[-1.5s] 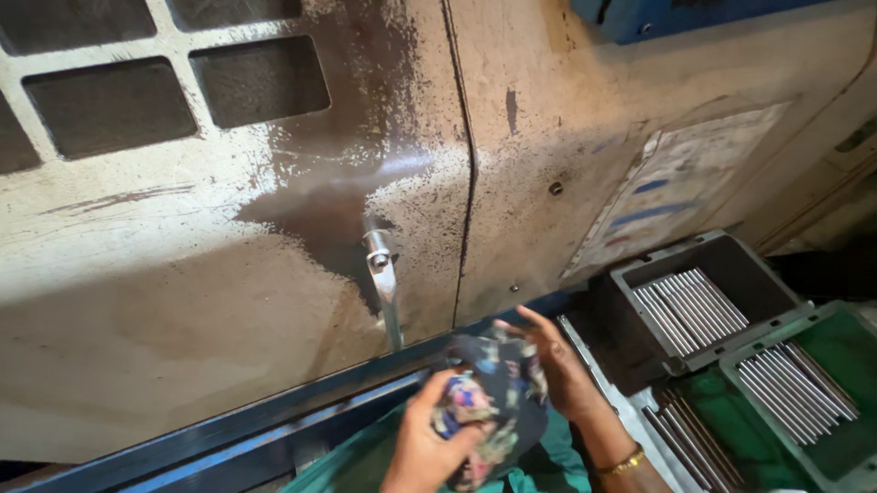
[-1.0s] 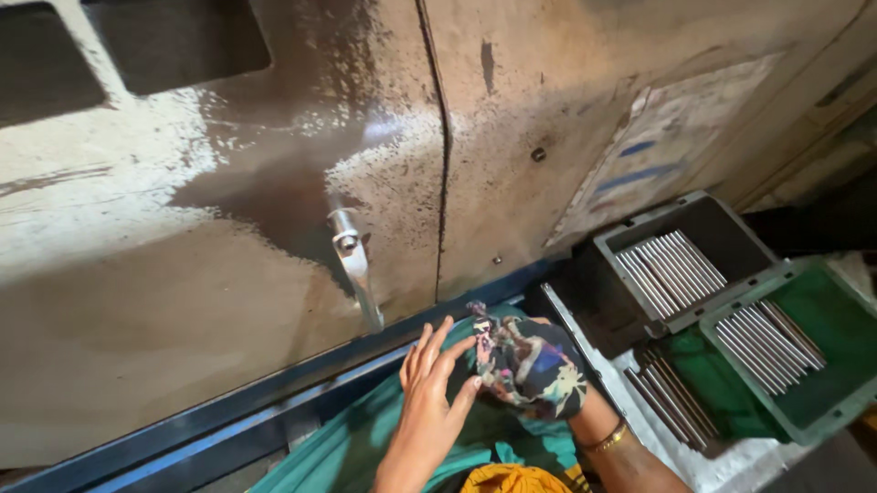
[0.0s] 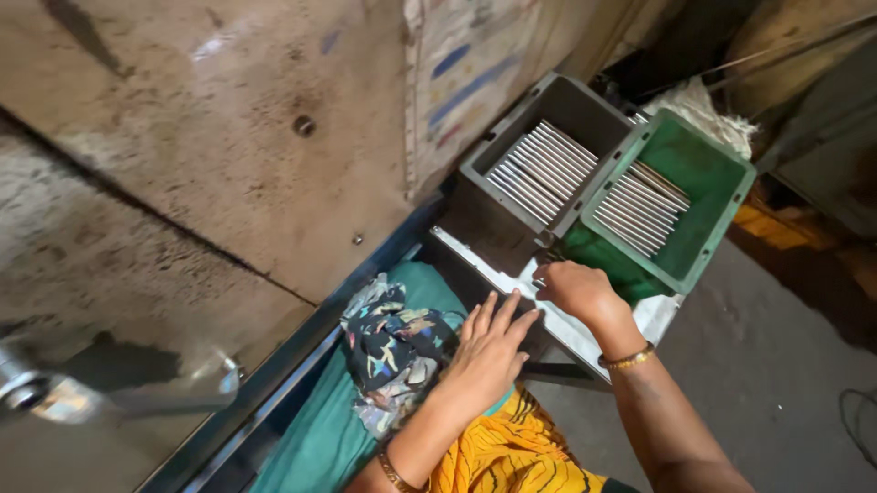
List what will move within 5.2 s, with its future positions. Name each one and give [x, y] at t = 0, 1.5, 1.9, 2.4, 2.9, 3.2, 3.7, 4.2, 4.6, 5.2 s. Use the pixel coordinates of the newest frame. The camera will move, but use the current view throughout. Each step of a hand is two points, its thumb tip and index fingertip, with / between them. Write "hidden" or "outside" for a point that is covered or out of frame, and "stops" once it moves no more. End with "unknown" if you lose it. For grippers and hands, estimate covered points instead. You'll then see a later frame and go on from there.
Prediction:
dark patterned cloth rag: [393, 353] [393, 353] [393, 353] [376, 390] [321, 397] [288, 379] [256, 403] [291, 382] outside outside
steel rod: hidden [434, 292] [392, 311] [352, 338] hidden hidden hidden [361, 367] [321, 375] [279, 358]
left hand: [524, 359]/[532, 313] [435, 375]/[415, 318] [392, 373]/[378, 350] [340, 380]/[357, 390] [353, 381]/[362, 394] [355, 403]/[356, 416] [348, 414]/[337, 420] [319, 422]/[313, 433] [300, 412]/[295, 426] [347, 439]/[328, 445]
right hand: [542, 300]/[541, 283] [449, 236]/[439, 216] [415, 254]/[407, 235] [419, 365]/[412, 323] [385, 367]/[372, 351] [360, 415]/[316, 389] [353, 392]/[345, 376] [398, 312]/[392, 301] [402, 408]/[373, 372] [359, 407]/[338, 395]

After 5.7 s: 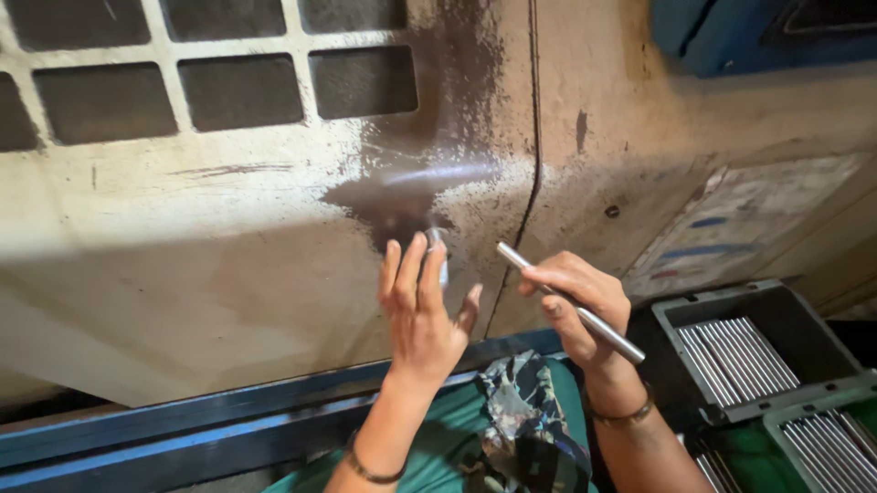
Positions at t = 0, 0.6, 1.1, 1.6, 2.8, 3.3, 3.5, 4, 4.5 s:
steel rod: [570, 303] [439, 280] [438, 286] [436, 287] [560, 258] [547, 245] stops
left hand: [468, 289]/[445, 255] [461, 289]/[428, 266] [453, 297]/[433, 264] [465, 300]/[425, 266] [444, 307]/[424, 261] stops
right hand: [543, 301]/[527, 273] [410, 298]/[402, 270] [408, 298]/[403, 272] [403, 298]/[399, 273] [528, 261]/[530, 228] [523, 234]/[533, 216] [520, 233]/[529, 217] [524, 228]/[528, 217] [523, 226]/[528, 217]

